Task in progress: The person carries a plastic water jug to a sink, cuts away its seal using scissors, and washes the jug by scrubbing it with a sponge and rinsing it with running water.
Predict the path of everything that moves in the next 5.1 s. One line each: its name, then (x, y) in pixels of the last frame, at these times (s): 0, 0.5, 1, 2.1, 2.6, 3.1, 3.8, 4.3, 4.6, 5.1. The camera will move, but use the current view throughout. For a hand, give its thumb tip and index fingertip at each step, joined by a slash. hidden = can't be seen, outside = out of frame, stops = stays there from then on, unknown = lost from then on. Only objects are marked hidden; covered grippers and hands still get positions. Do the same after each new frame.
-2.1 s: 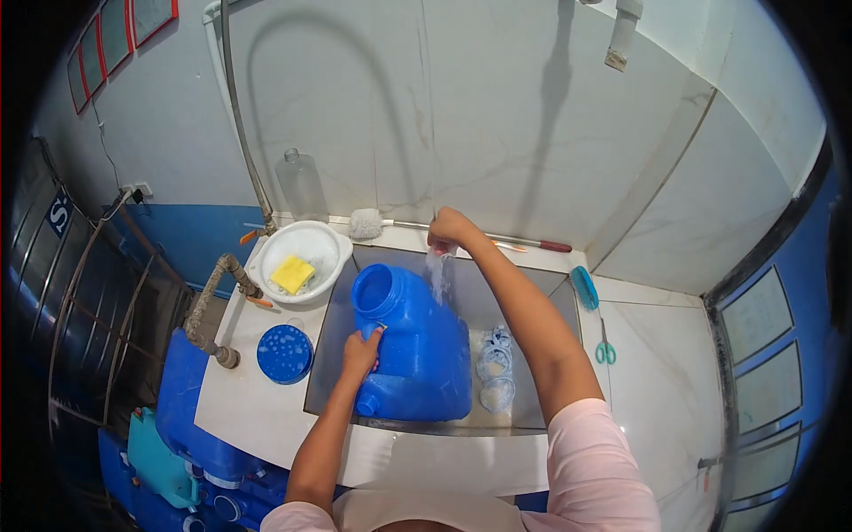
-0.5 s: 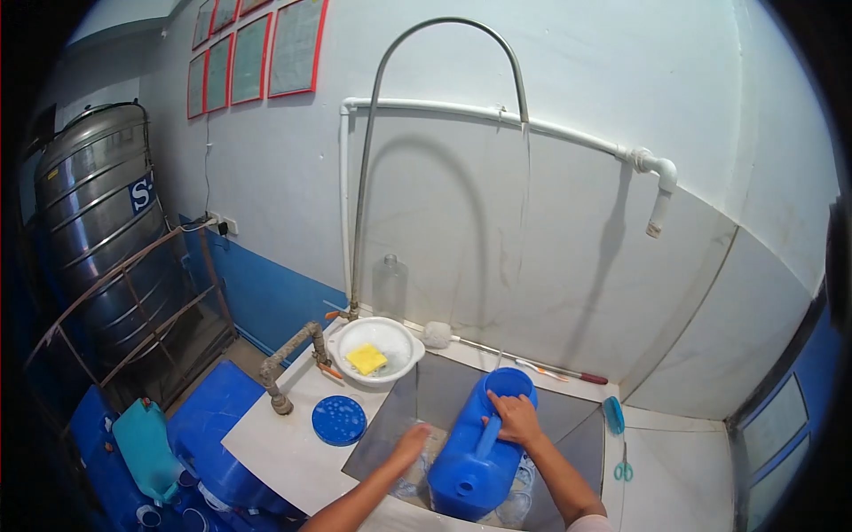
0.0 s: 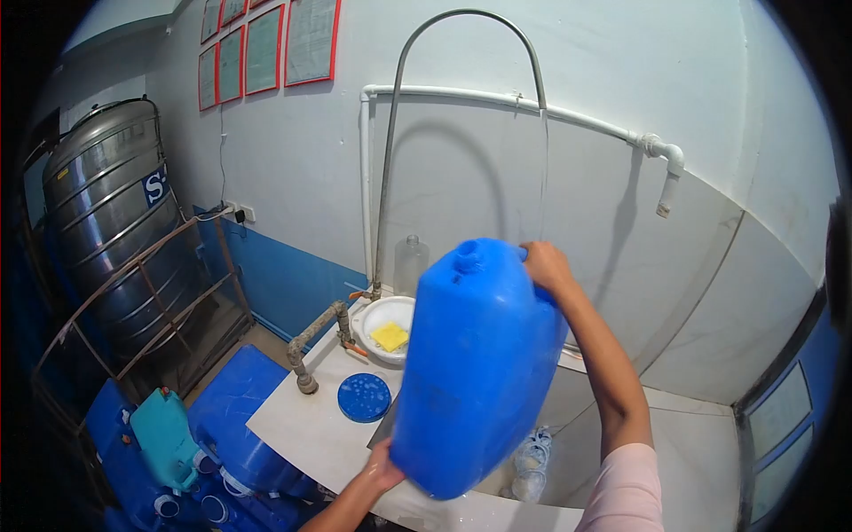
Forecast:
blue plastic water jug: (477, 366) (442, 365) (421, 348) (579, 375) (522, 407) (491, 414) (509, 403) (507, 409) (487, 411) (504, 404)
left hand: (390, 431)/(412, 433) (337, 429)/(361, 430) (303, 415)/(327, 413) (683, 390)/(683, 330) (494, 343)/(474, 323) (480, 403)/(469, 395) (518, 368)/(514, 352) (501, 399)/(503, 382) (468, 391)/(453, 389) (498, 369)/(487, 359)
right hand: (514, 265)/(522, 255) (512, 266)/(525, 264) (509, 254)/(523, 254) (553, 418)/(544, 409) (605, 387)/(615, 378) (495, 353)/(495, 353) (510, 324)/(507, 329) (511, 329)/(509, 334) (515, 334)/(514, 338) (513, 321)/(510, 324)

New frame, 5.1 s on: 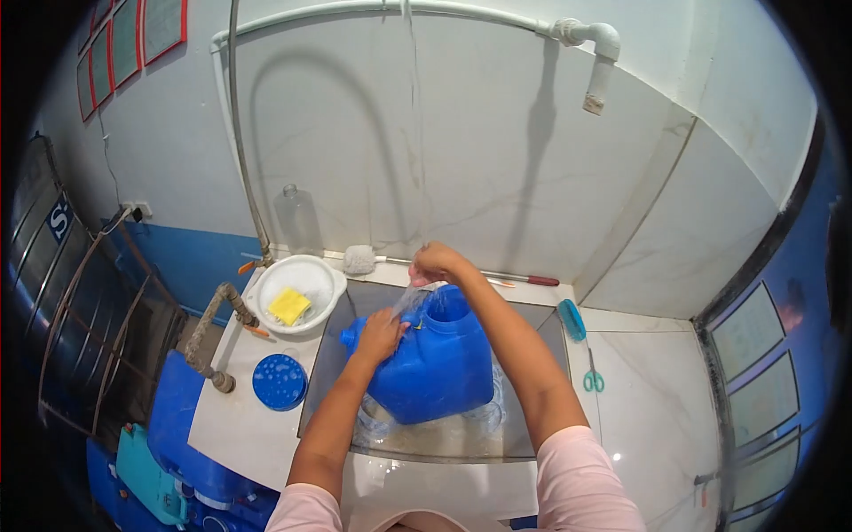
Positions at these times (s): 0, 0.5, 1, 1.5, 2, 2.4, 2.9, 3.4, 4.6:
blue plastic water jug: (429, 362) (424, 383) (369, 303) (320, 302) (325, 319) (323, 310) (336, 320) (345, 323) (523, 319)
orange valve lever: (261, 332) (261, 332) (261, 332) hidden hidden hidden hidden hidden (245, 316)
left hand: (412, 323)/(398, 313) (411, 346)/(409, 351) (311, 381)/(336, 379) (217, 412)/(244, 395) (230, 425)/(252, 407) (223, 417)/(245, 400) (239, 421)/(259, 411) (236, 421)/(255, 412) (231, 298)/(235, 302)
right hand: (415, 267)/(412, 271) (413, 346)/(407, 318) (383, 176)/(400, 143) (395, 166)/(417, 163) (375, 174)/(398, 173) (389, 167)/(409, 168) (394, 187)/(416, 188) (410, 198)/(425, 196) (496, 370)/(479, 358)

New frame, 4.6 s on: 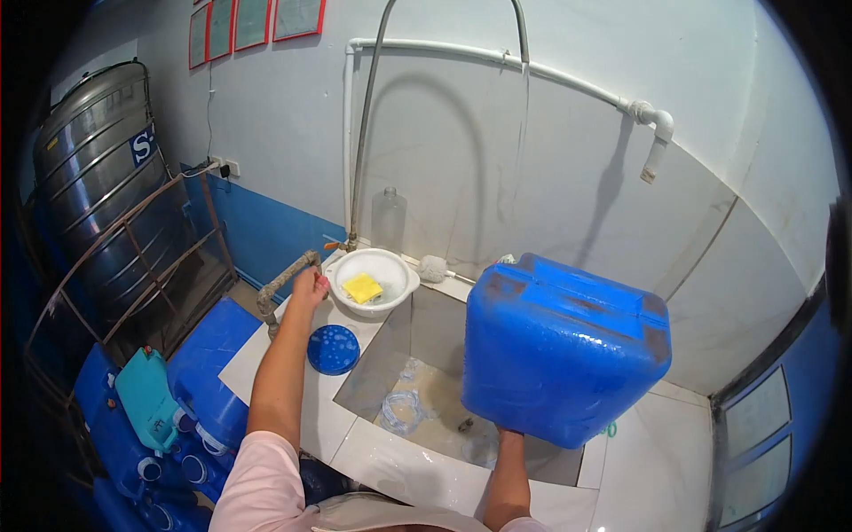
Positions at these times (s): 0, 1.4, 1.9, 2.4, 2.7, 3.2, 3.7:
blue plastic water jug: (562, 348) (561, 356) (555, 352) (546, 321) (545, 322) (531, 393) (502, 399)
left hand: (315, 264)/(317, 269) (324, 274)/(310, 262) (346, 311)/(339, 294) (394, 302)/(408, 288) (413, 322)/(425, 307) (524, 365)/(530, 336) (489, 387)/(483, 375)
right hand: (528, 387)/(516, 375) (529, 392)/(519, 379) (530, 390)/(523, 377) (536, 382)/(536, 365) (553, 386)/(555, 371) (548, 388)/(561, 366) (610, 420)/(614, 422)

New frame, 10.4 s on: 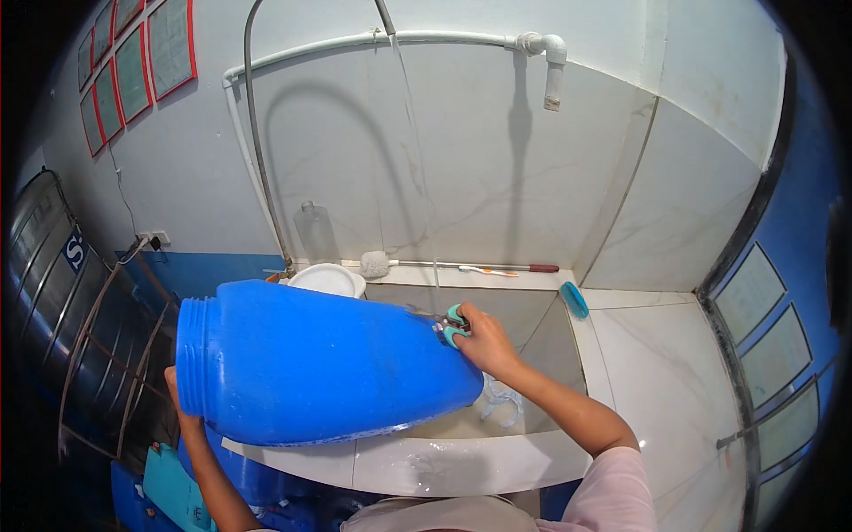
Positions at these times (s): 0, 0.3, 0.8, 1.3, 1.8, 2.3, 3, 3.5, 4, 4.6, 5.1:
blue plastic water jug: hidden (332, 367) (329, 364) (317, 366) (308, 371) (298, 371) (302, 376) (306, 367) (398, 352) (457, 360) (484, 361)
teal-handled scissors: (447, 322) (448, 311) (439, 316) (448, 296) (474, 304) (447, 289) (388, 284) (546, 328) (622, 362) (614, 357) (614, 357)
clear plastic seal: (441, 329) (444, 328) (440, 325) (437, 321) (454, 321) (441, 314) (405, 313) hidden hidden hidden hidden
right hand: (454, 332)/(459, 317) (452, 327)/(458, 313) (446, 327)/(448, 314) (451, 316)/(462, 307) (466, 321)/(471, 318) (442, 308)/(452, 305) (393, 291)/(396, 280) (546, 329)/(556, 336) (601, 340)/(601, 342) (428, 268)/(424, 271) (424, 261)/(424, 266)

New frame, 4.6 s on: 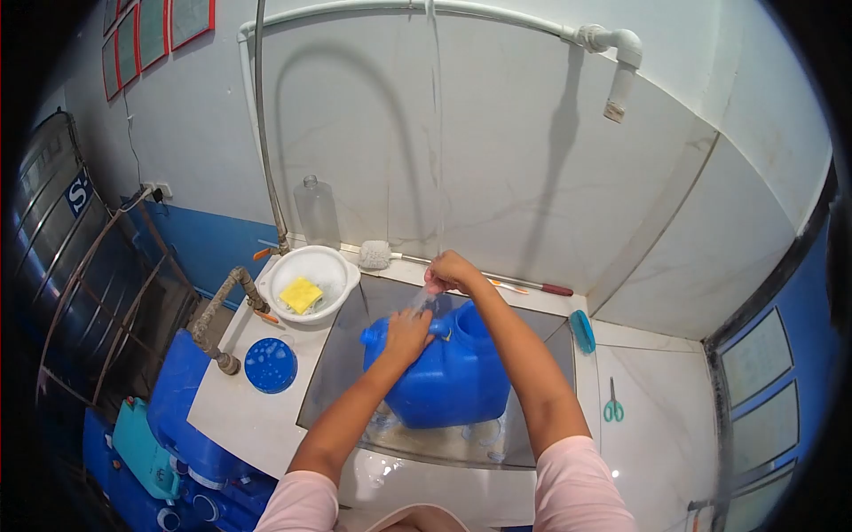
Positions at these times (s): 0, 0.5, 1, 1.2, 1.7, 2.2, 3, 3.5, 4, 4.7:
blue plastic water jug: (446, 372) (476, 381) (480, 424) stops
large round blue lid: (270, 364) (270, 364) (270, 364) (265, 362) (341, 324) (432, 324) (424, 284) (443, 287) (436, 288) (524, 344)
small blue cap: hidden hidden hidden hidden (281, 374) (281, 374) (281, 374) (334, 349) (390, 321) (438, 311)
left hand: (433, 339)/(428, 323) (476, 363)/(473, 353) (376, 386)/(360, 363) (300, 378)/(271, 338) (324, 299)/(349, 305) (424, 294)/(428, 298) (405, 318)/(416, 310) (295, 377)/(288, 365) (391, 308)/(398, 308) (436, 305)/(440, 304)
right hand: (431, 275)/(426, 278) (428, 266)/(426, 272) (432, 268)/(429, 274) (429, 267)/(427, 272) (432, 257)/(426, 263) (430, 264)/(428, 269) (438, 319)/(427, 306) (434, 326)/(421, 311) (443, 325)/(429, 309) (546, 345)/(544, 338)

